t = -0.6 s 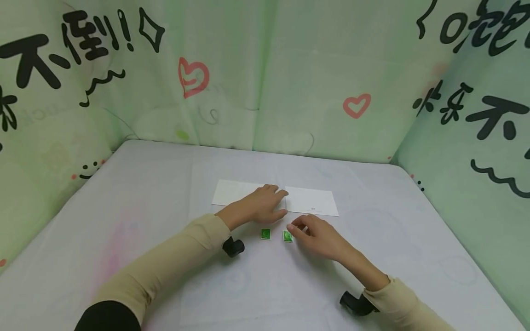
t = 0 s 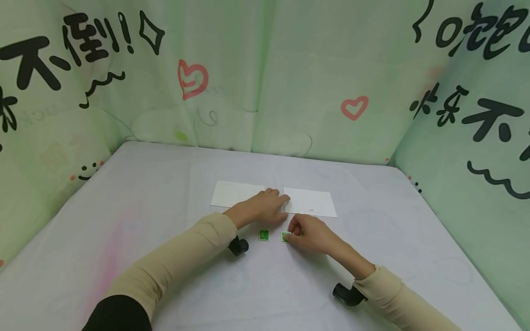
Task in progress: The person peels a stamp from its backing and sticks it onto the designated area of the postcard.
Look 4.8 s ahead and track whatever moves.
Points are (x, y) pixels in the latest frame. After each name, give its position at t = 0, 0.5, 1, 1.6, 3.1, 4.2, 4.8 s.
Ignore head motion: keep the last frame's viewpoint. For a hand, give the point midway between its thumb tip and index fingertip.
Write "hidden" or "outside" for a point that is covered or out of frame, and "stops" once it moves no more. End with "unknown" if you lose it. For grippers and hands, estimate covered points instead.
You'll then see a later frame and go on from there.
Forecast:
green postage stamp: (286, 237) (286, 237) (286, 234) (286, 230) (276, 233) (272, 236) (272, 240)
left hand: (294, 207) (292, 208) (293, 207) (277, 218) (281, 235) (275, 241) (276, 245)
right hand: (295, 234) (296, 233) (298, 230) (298, 231) (290, 237) (284, 241) (283, 243)

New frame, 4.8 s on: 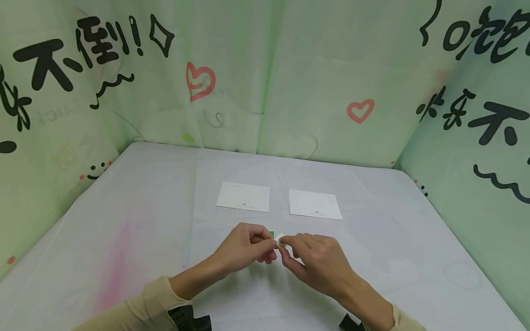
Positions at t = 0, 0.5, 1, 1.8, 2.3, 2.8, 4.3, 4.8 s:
green postage stamp: (279, 241) (280, 244) (275, 241) (274, 240) (275, 243) (279, 241) (318, 210) (327, 203)
small white stamp backing paper: (279, 240) (280, 244) (275, 242) (275, 240) (276, 243) (277, 241) (292, 249) (292, 249)
left hand: (283, 246) (284, 249) (276, 246) (275, 244) (277, 247) (278, 245) (298, 206) (300, 199)
right hand: (290, 244) (296, 245) (302, 235) (294, 239) (289, 246) (294, 241) (329, 214) (337, 206)

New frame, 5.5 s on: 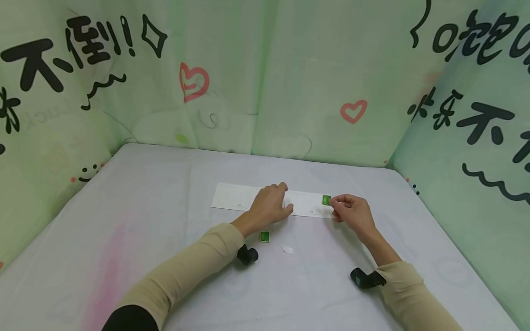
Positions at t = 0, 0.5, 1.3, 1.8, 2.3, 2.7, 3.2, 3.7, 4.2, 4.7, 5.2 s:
right hand: (337, 201) (337, 197) (336, 197) (335, 198) (334, 199) (335, 200) (336, 198) (335, 194) (331, 197) (326, 200) (324, 202)

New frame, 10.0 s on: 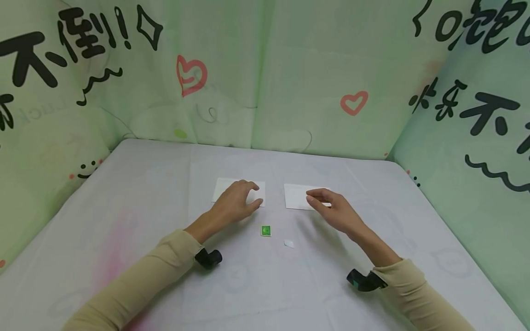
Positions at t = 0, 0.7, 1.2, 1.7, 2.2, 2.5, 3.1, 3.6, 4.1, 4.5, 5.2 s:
left hand: (267, 195) (248, 192) (236, 191) (229, 190) (227, 189) (225, 190) (224, 193) (224, 195) (223, 195) (223, 194) (229, 196)
right hand: (313, 196) (299, 202) (288, 204) (281, 208) (277, 216) (277, 220) (277, 226) (278, 227) (278, 227) (279, 225) (281, 218)

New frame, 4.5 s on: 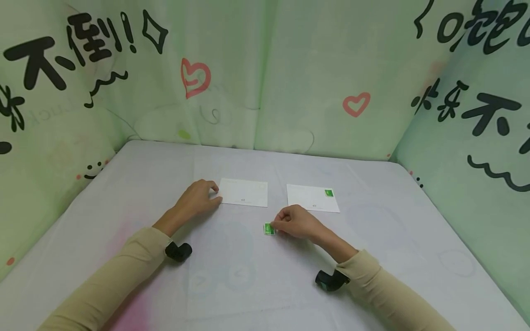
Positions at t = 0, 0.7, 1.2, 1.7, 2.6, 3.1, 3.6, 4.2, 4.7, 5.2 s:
green postage stamp: (268, 229) (272, 221) (278, 217) (279, 215) (273, 221) (271, 224) (270, 224) (271, 221) (271, 227) (272, 228)
left hand: (226, 195) (232, 197) (242, 202) (259, 215) (276, 225) (278, 226) (277, 224) (274, 225) (274, 229) (275, 231)
right hand: (281, 225) (284, 219) (290, 217) (291, 216) (287, 222) (285, 224) (285, 226) stops

